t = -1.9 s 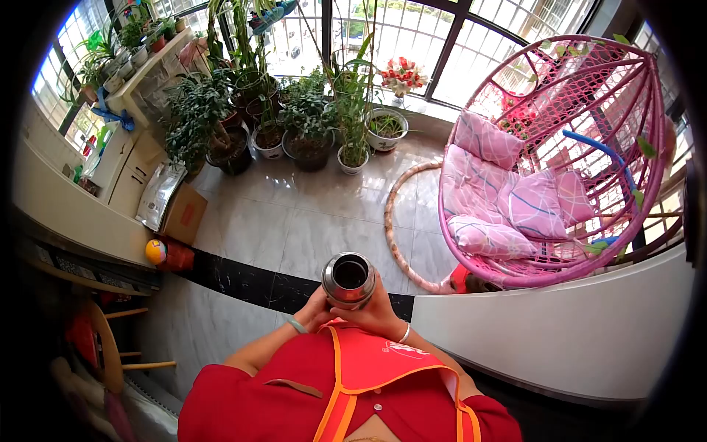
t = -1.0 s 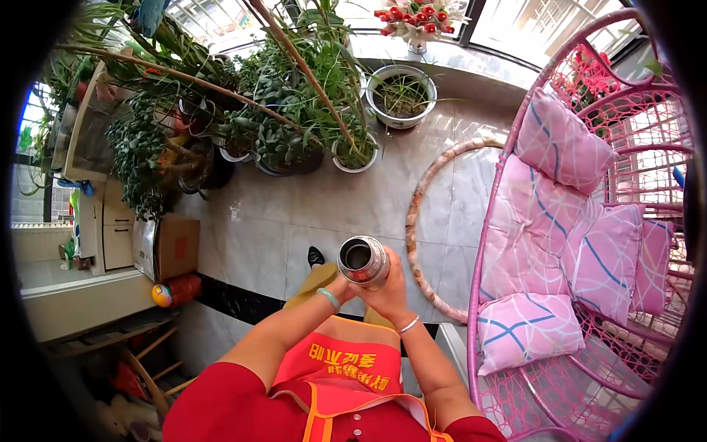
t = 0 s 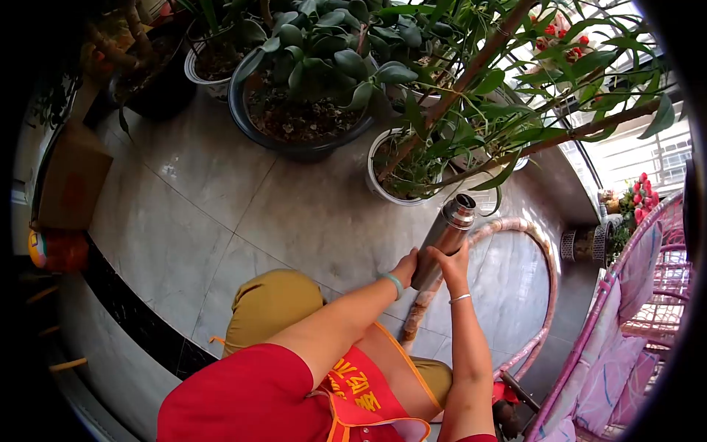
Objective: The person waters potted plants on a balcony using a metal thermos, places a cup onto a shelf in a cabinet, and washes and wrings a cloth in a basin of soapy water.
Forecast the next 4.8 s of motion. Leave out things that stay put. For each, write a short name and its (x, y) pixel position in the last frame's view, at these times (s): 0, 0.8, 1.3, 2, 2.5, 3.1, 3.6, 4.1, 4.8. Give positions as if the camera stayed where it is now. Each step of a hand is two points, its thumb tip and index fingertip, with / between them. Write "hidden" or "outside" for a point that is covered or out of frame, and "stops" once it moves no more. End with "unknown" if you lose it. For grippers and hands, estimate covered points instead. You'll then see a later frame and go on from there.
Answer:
left hand: (416, 245)/(427, 254) (421, 249)/(434, 257) (421, 252)/(436, 260) (429, 255)/(446, 263) (435, 254)/(454, 260) (437, 255)/(457, 262) (437, 256)/(457, 263) stops
right hand: (431, 247)/(451, 232) (429, 234)/(442, 221) (429, 234)/(444, 220) (432, 234)/(450, 222) (439, 235)/(457, 223) (439, 235)/(456, 221) (437, 235)/(455, 220) (437, 235)/(455, 223) (438, 236)/(459, 225)

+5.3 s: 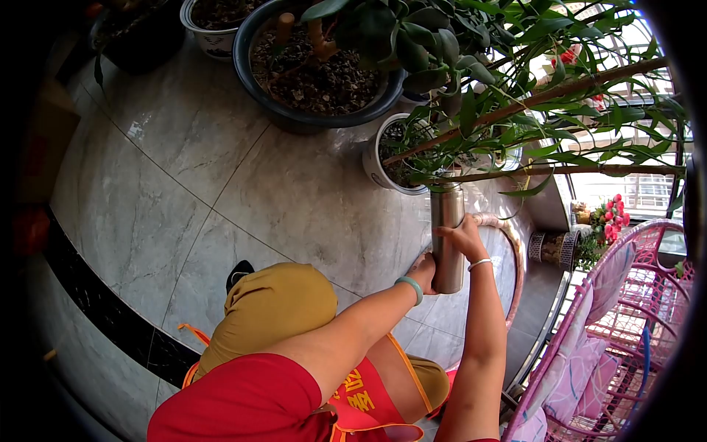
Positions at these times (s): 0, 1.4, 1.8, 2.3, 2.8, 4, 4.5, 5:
stainless steel thermos: (447, 233) (488, 241) (498, 271) (488, 291) (533, 386) hidden hidden hidden
left hand: (432, 252)/(447, 261) (463, 234)/(470, 241) (485, 258)/(491, 260) (479, 287)/(481, 283) (525, 381)/(524, 354) unknown
right hand: (437, 230)/(455, 220) (470, 253)/(508, 248) (498, 282)/(542, 283) (487, 306)/(520, 283) (508, 413)/(557, 347) unknown

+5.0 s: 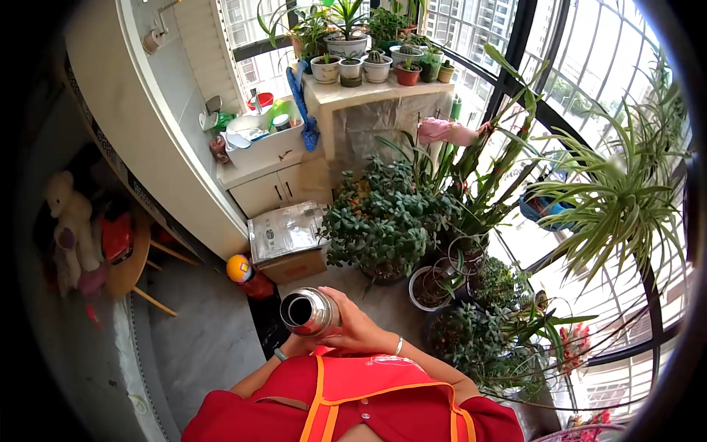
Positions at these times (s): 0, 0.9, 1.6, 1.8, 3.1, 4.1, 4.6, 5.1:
stainless steel thermos: (312, 314) (280, 173) (313, 122) (346, 101) (390, 79) stops
left hand: (330, 329)/(333, 318) (285, 190)/(294, 187) (293, 133)/(308, 145) (328, 117)/(339, 123) (383, 85)/(384, 94) (382, 80)/(381, 89) stops
right hand: (323, 341)/(324, 289) (272, 181)/(283, 152) (295, 125)/(314, 110) (334, 102)/(350, 95) (393, 71)/(394, 80) stops

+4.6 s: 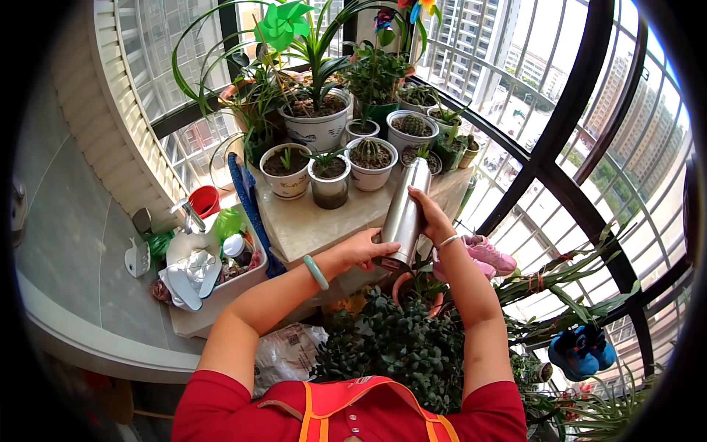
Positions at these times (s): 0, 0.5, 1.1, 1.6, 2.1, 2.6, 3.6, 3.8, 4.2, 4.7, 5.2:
stainless steel thermos: (405, 214) (404, 214) (404, 215) (395, 218) (337, 249) (288, 284) (278, 329) (275, 332) (254, 334) (207, 338) (240, 319)
left hand: (401, 244)/(392, 236) (399, 244)/(389, 233) (397, 249)/(384, 233) (392, 266)/(384, 250) (346, 307)/(336, 281) (299, 340)/(293, 307) (284, 381)/(285, 343) (282, 382)/(280, 347) (268, 383)/(263, 352) (245, 382)/(241, 359) (259, 377)/(259, 346)
right hand: (411, 188)/(404, 199) (410, 187)/(402, 196) (409, 190)/(402, 199) (390, 207)/(398, 200) (323, 257)/(346, 230) (272, 304)/(301, 261) (262, 356)/(287, 319) (256, 361)/(280, 324) (239, 364)/(261, 327) (214, 377)/(231, 337) (227, 357)/(256, 314)

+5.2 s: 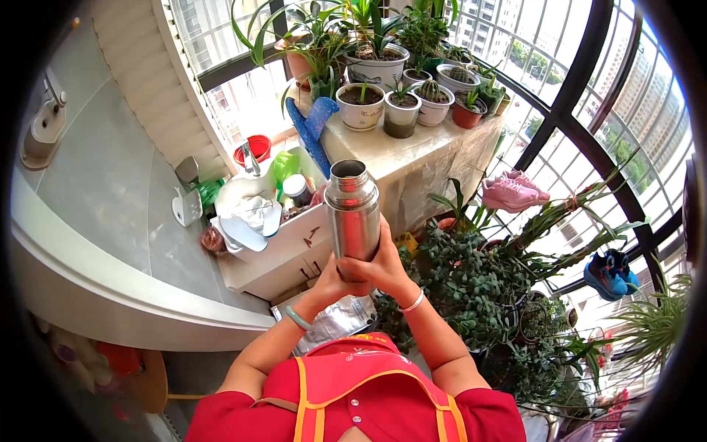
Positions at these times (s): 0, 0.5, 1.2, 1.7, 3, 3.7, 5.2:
stainless steel thermos: (352, 221) (403, 194) (430, 150) (435, 139) (439, 133) (451, 114) (457, 84)
left hand: (368, 288)/(364, 256) (404, 251)/(396, 221) (446, 184)/(435, 177) (458, 165)/(453, 168) (464, 160)/(467, 166) (472, 143)/(465, 144) (478, 93)/(479, 107)
right hand: (343, 262)/(373, 210) (392, 217)/(414, 180) (427, 147)/(435, 135) (432, 130)/(435, 125) (437, 122)/(437, 129) (451, 103)/(451, 103) (453, 69)/(451, 81)

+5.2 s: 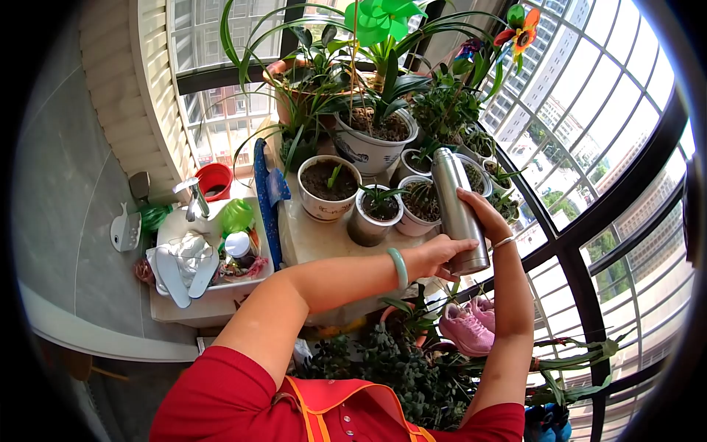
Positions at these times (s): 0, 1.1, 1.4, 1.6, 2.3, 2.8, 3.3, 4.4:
stainless steel thermos: (458, 211) (457, 209) (452, 209) (446, 206) (230, 183) (229, 171) (232, 173) (235, 173)
left hand: (479, 241)/(473, 250) (478, 239)/(473, 247) (468, 248)/(462, 248) (459, 256)/(448, 244) (224, 246)/(226, 217) (210, 208)/(211, 189) (216, 199)/(213, 185) (222, 199)/(213, 180)
right hand: (462, 188)/(454, 198) (461, 187)/(451, 199) (459, 192)/(451, 195) (453, 192)/(449, 188) (226, 165)/(247, 152) (230, 151)/(249, 152) (244, 151)/(245, 158) (250, 148)/(246, 158)

